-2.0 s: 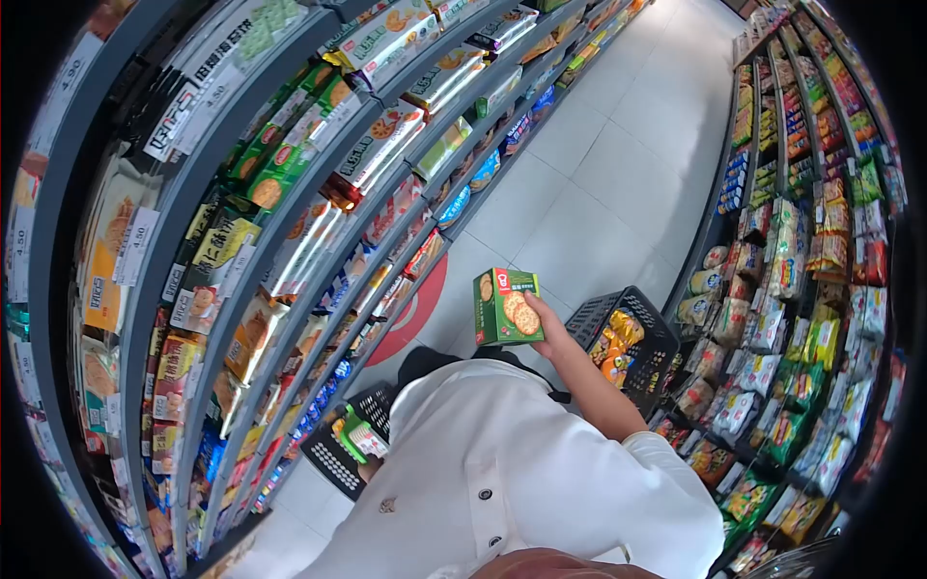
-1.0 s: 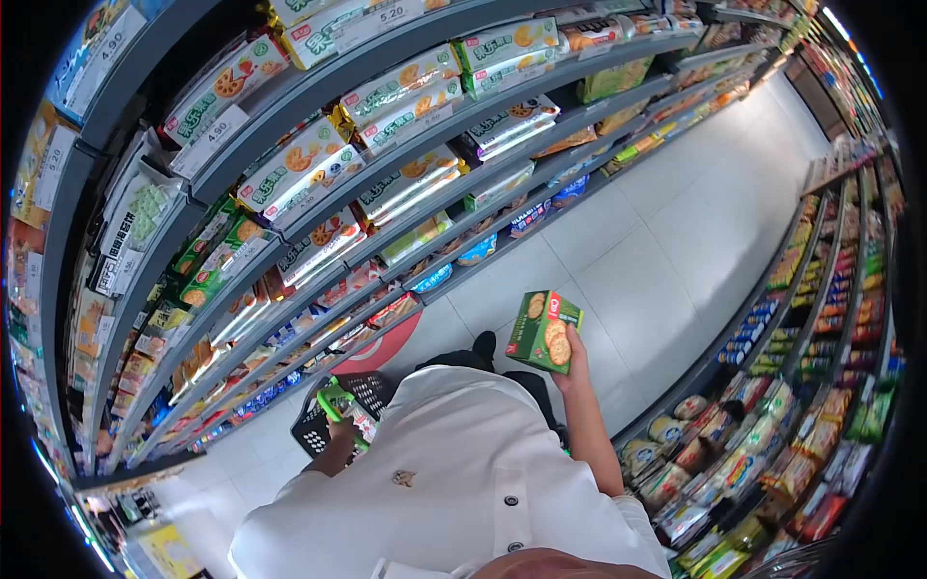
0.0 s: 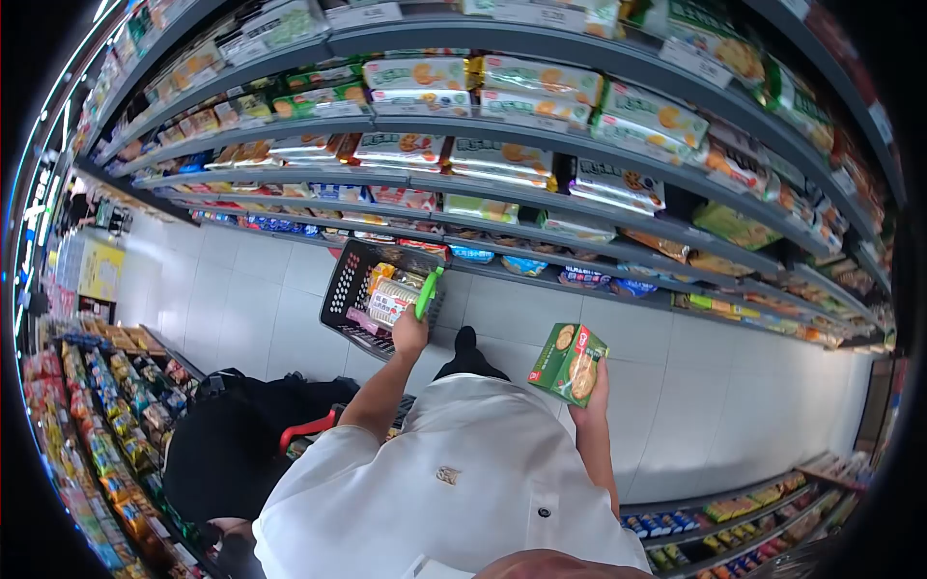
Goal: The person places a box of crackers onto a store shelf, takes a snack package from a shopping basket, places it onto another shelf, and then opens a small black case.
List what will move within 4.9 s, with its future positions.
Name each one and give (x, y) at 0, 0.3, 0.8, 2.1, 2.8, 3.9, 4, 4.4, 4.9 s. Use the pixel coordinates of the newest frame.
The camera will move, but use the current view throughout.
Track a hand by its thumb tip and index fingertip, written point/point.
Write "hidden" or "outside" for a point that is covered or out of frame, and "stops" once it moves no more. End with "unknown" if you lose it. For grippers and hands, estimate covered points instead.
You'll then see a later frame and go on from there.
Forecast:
green cracker box: (568, 365) (547, 335) (467, 286) (511, 261) (502, 263) (491, 268) (491, 268) (485, 257) (458, 196)
left hand: (423, 313)/(415, 312) (421, 312)/(413, 311) (421, 303)/(409, 289) (474, 244)/(496, 245) (466, 239)/(471, 237) (470, 247)/(469, 242) (469, 246)/(467, 241) (443, 257)/(438, 252) (428, 302)/(417, 286)
right hand: (603, 358)/(583, 348) (579, 326)/(559, 318) (490, 266)/(483, 256) (526, 275)/(530, 246) (518, 286)/(524, 257) (511, 284)/(518, 269) (510, 282)/(515, 268) (503, 269)/(508, 262) (470, 207)/(476, 211)

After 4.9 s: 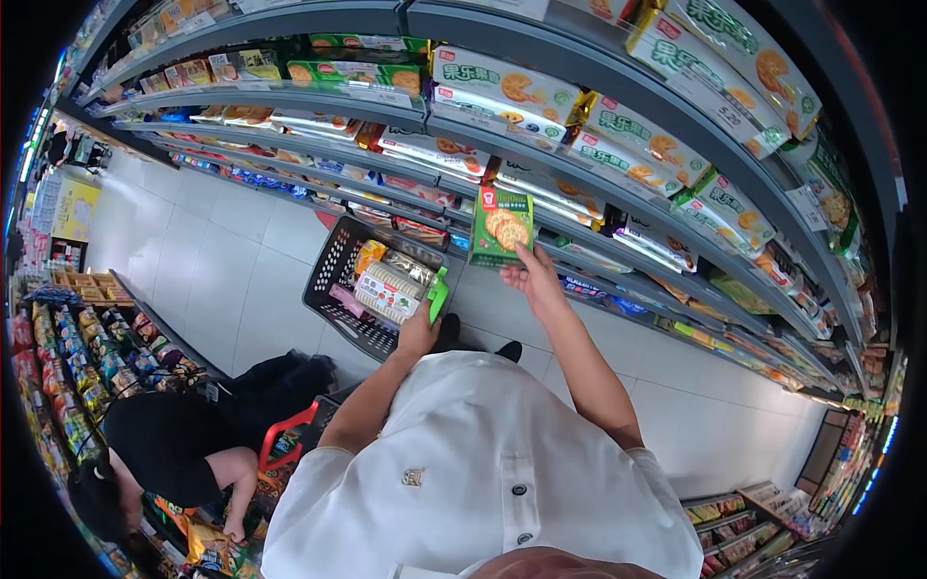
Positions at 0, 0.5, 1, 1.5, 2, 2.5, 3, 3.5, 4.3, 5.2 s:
green cracker box: (503, 226) (451, 199) (426, 160) (398, 142) (399, 142) (417, 163) (521, 291) (646, 407) (693, 467) (774, 437)
black shopping basket with green handle: (375, 288) (366, 281) (361, 281) (359, 281) (367, 280) (372, 279) (379, 283) (417, 318) (502, 366) (581, 390)
left hand: (441, 321)/(429, 301) (431, 319)/(424, 305) (430, 320)/(422, 305) (428, 322)/(422, 306) (435, 321)/(429, 306) (436, 323)/(432, 309) (437, 324)/(434, 313) (446, 345)/(442, 338) (516, 381)/(513, 378) (598, 381)/(584, 369)
right hand: (518, 247)/(517, 243) (463, 222)/(478, 205) (440, 164)/(447, 165) (408, 138)/(440, 151) (409, 144)/(434, 159) (429, 180)/(451, 166) (528, 329)/(542, 299) (637, 448)/(651, 406) (682, 498)/(688, 461) (765, 458)/(770, 438)

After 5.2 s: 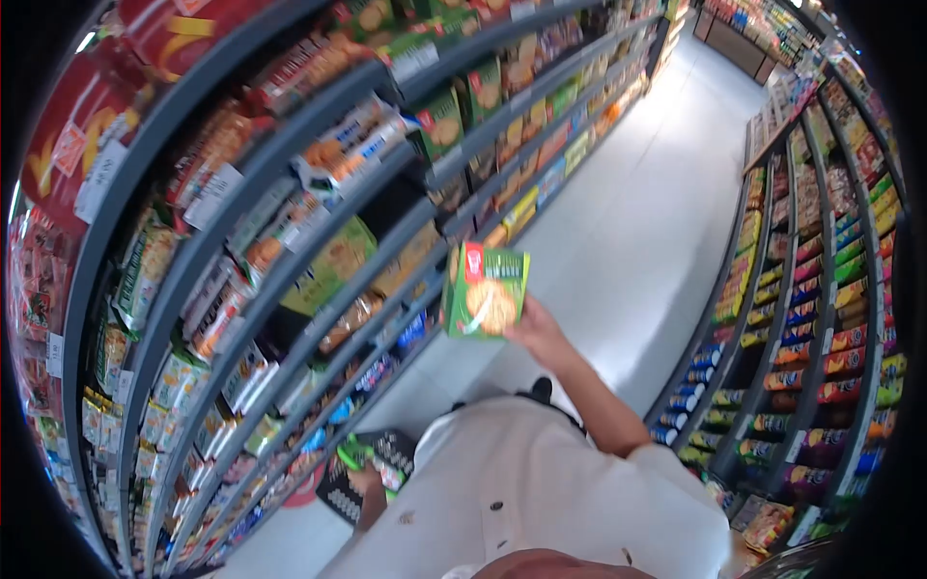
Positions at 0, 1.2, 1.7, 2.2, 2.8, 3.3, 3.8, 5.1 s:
green cracker box: (485, 291) (499, 164) (514, 156) (520, 125) (504, 132) (500, 139) (496, 142) (494, 123)
black shopping basket with green handle: (366, 475) (426, 388) (463, 331) stops
left hand: (369, 456)/(354, 461) (435, 369)/(409, 375) (506, 166)/(507, 164) (521, 136)/(483, 134) (491, 140)/(476, 142) (481, 150)/(468, 151) (486, 148)/(462, 153) (508, 142)/(458, 132)
right hand: (503, 330)/(501, 287) (534, 167)/(513, 158) (545, 154)/(522, 142) (536, 123)/(510, 125) (529, 113)/(508, 113) (519, 124)/(498, 122) (514, 127)/(492, 125) (515, 111)/(493, 103)

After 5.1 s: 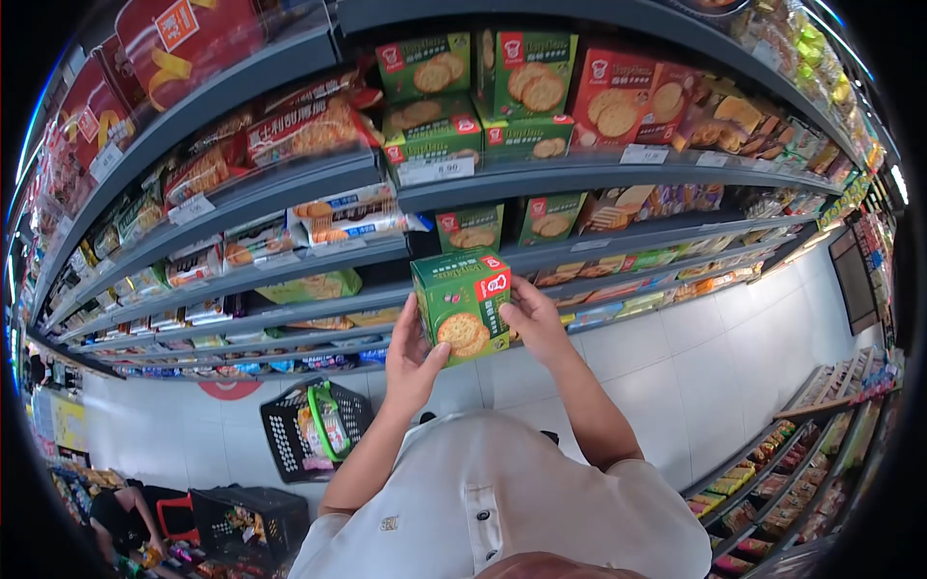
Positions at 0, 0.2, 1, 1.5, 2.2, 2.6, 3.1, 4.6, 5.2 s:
green cracker box: (463, 307) (474, 275) (434, 95) (436, 90) (429, 84) stops
left hand: (449, 345)/(414, 293) (451, 327)/(421, 269) (398, 108)/(382, 79) (393, 94)/(378, 67) (391, 96)/(380, 75) (387, 100)/(376, 81) (389, 101)/(379, 81) (341, 441)/(331, 442) (337, 439)/(332, 443)
right hand: (500, 306)/(498, 272) (514, 287)/(512, 245) (458, 81)/(478, 51) (458, 110)/(481, 71) (448, 120)/(476, 76) (446, 134)/(467, 93) (445, 136)/(460, 95) (515, 390)/(521, 385) (518, 405)/(524, 397)

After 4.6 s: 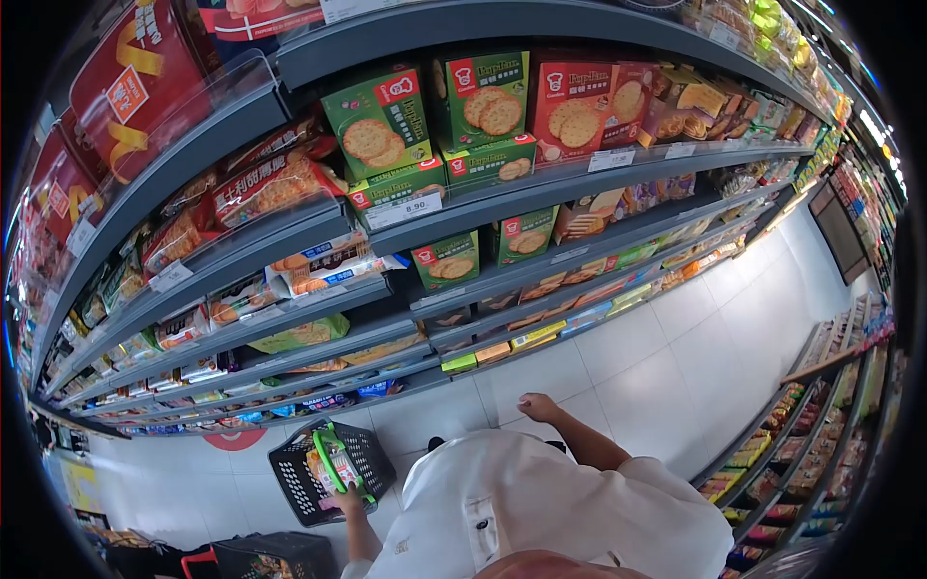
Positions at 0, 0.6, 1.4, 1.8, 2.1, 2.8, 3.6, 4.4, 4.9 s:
right hand: (517, 407)/(521, 400) (522, 420)/(527, 411) (524, 425)/(529, 417) (522, 429)/(527, 421) stops

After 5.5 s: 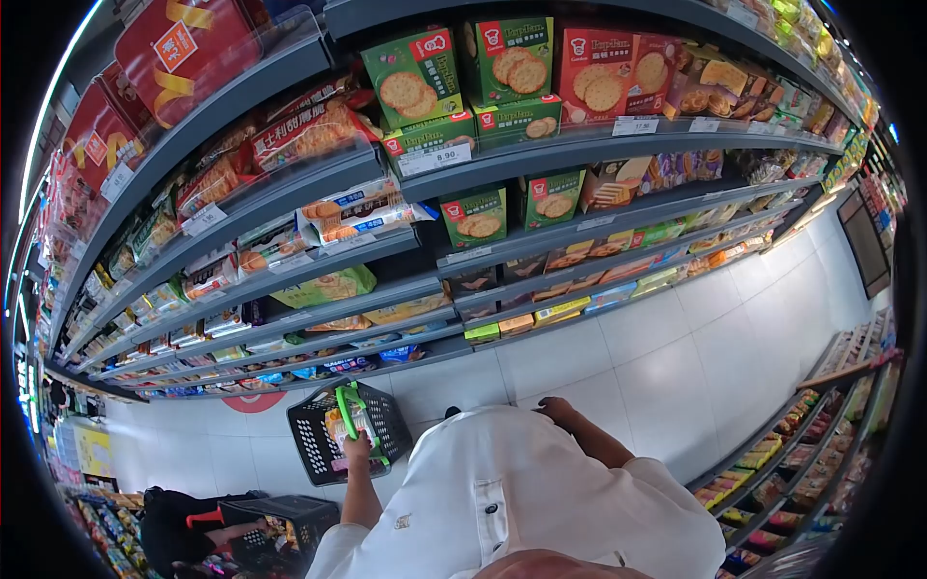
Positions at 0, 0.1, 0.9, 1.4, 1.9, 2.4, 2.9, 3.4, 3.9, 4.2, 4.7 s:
black shopping basket with green handle: (348, 433) (349, 432) (340, 429) (347, 428) (345, 416) (344, 411) (354, 417) (373, 422) (362, 427) (366, 429) (379, 426)
left hand: (364, 430)/(364, 433) (367, 430)/(366, 434) (384, 425)/(379, 431) (393, 415)/(385, 422) (396, 401)/(390, 407) (397, 393)/(389, 396) (401, 403)/(395, 408) (421, 418)/(417, 423) (444, 429)/(438, 432) (457, 431)/(447, 430) (476, 430)/(464, 423)
right hand: (533, 413)/(539, 405) (535, 414)/(541, 406) (537, 401)/(540, 394) (413, 414)/(407, 403) (372, 471)/(379, 462) (353, 467)/(361, 464) (382, 480)/(387, 472) (417, 480)/(422, 474) (411, 429)/(413, 423) (416, 424)/(425, 418) (434, 413)/(440, 408)

